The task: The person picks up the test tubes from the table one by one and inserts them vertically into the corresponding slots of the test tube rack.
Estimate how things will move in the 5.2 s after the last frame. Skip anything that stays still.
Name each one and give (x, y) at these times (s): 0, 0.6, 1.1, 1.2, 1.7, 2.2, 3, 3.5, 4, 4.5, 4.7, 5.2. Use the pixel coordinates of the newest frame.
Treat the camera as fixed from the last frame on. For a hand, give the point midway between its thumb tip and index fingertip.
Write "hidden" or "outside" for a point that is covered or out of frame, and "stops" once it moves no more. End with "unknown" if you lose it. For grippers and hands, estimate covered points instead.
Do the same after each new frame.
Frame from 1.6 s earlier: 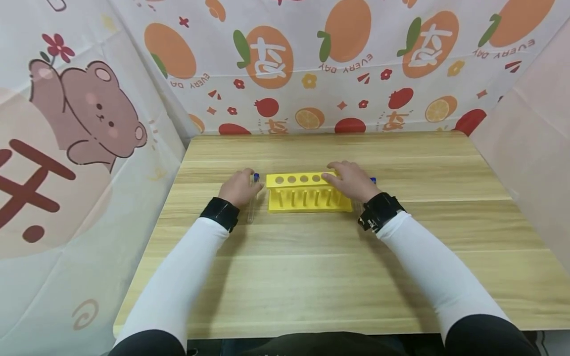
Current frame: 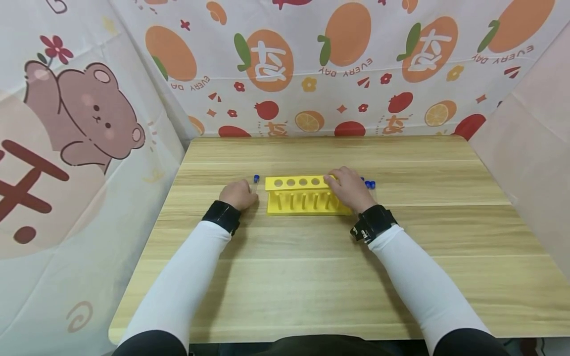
left hand: (235, 200) (233, 200) (232, 197) (232, 197) (231, 195) (230, 194) (230, 196) (229, 194) (233, 189) stops

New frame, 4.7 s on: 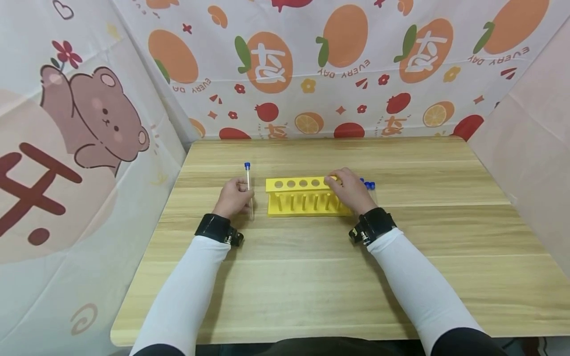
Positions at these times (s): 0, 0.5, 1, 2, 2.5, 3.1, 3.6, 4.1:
clear test tube with blue cap: (249, 191) (251, 191) (252, 189) (252, 182) (255, 173) (258, 166) (262, 161) (265, 157)
left hand: (235, 188) (237, 187) (236, 184) (238, 174) (242, 166) (246, 161) (251, 157) (256, 155)

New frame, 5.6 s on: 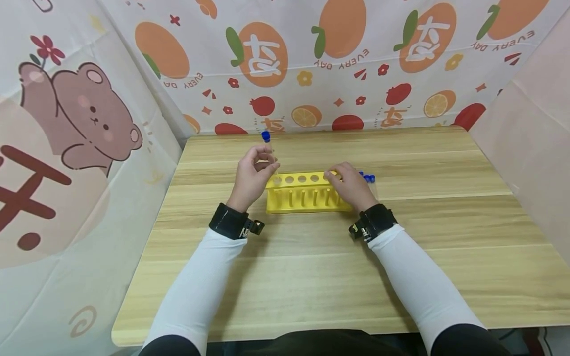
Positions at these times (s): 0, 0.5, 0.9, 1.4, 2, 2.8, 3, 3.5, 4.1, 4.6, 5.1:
clear test tube with blue cap: (272, 160) (273, 164) (274, 167) (274, 168) (275, 170) (275, 172) stops
left hand: (260, 156) (261, 160) (262, 162) (263, 164) (262, 165) (261, 166) (262, 168) (262, 169) stops

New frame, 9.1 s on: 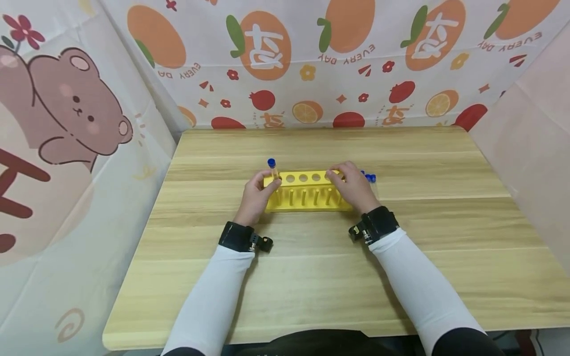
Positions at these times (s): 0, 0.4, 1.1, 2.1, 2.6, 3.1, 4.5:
right hand: (312, 171) (312, 171) (312, 172) (314, 170) (315, 169) (331, 159) (361, 175)

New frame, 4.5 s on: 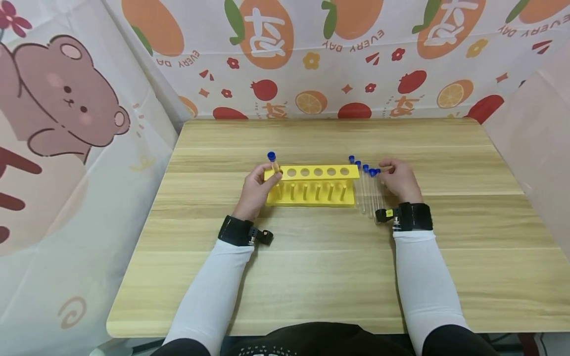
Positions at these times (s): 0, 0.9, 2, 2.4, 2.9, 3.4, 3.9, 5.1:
clear test tube with blue cap: (381, 194) (381, 194) (381, 199) (384, 198) (389, 193) (388, 191) (386, 191) (373, 183)
right hand: (365, 170) (365, 173) (361, 176) (364, 175) (372, 165) (376, 157) (375, 154) (365, 140)

